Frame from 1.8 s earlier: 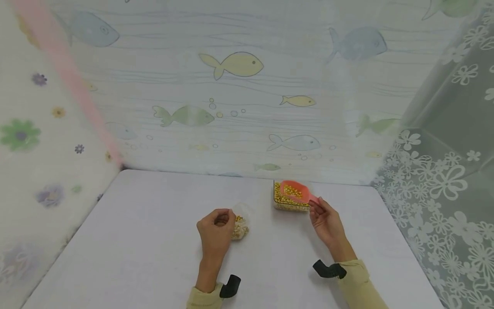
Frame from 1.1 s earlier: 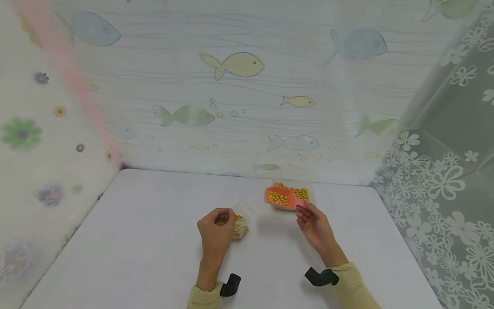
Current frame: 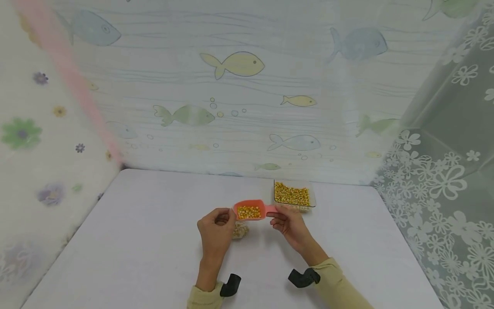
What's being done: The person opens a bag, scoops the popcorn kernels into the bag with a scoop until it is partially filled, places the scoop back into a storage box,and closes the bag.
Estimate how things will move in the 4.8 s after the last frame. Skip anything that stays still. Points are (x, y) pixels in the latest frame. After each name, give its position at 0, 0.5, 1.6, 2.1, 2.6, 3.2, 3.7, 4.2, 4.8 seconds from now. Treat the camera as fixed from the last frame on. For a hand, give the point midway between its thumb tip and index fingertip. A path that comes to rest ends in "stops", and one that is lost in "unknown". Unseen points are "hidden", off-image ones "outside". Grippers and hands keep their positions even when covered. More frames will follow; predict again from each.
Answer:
pink plastic scoop: (254, 210) (254, 211) (245, 212) (246, 212) (256, 209) (292, 198) (304, 196) (302, 197) (299, 196)
right hand: (272, 207) (272, 207) (254, 206) (255, 207) (274, 202) (311, 195) (318, 193) (311, 194) (311, 195)

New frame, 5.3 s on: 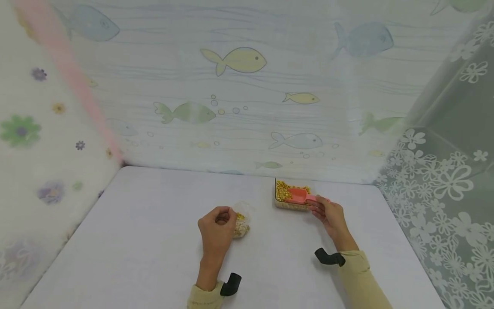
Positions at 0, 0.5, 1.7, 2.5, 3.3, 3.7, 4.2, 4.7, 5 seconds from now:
pink plastic scoop: (299, 195) (301, 193) (299, 193) (261, 209) (254, 209) (252, 206) (249, 207) (255, 209) (276, 202)
right hand: (313, 196) (317, 197) (316, 199) (279, 208) (272, 204) (267, 199) (262, 199) (270, 202) (294, 198)

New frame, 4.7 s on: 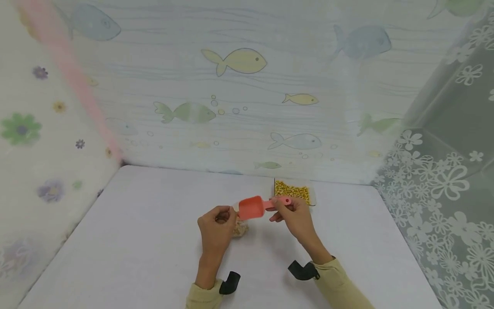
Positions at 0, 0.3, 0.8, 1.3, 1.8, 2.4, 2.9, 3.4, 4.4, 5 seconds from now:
pink plastic scoop: (254, 208) (275, 201) (305, 192) (302, 196) stops
right hand: (270, 201) (293, 198) (320, 191) (316, 191) (321, 190) (302, 187) (248, 210) (249, 218) (258, 209) (260, 207)

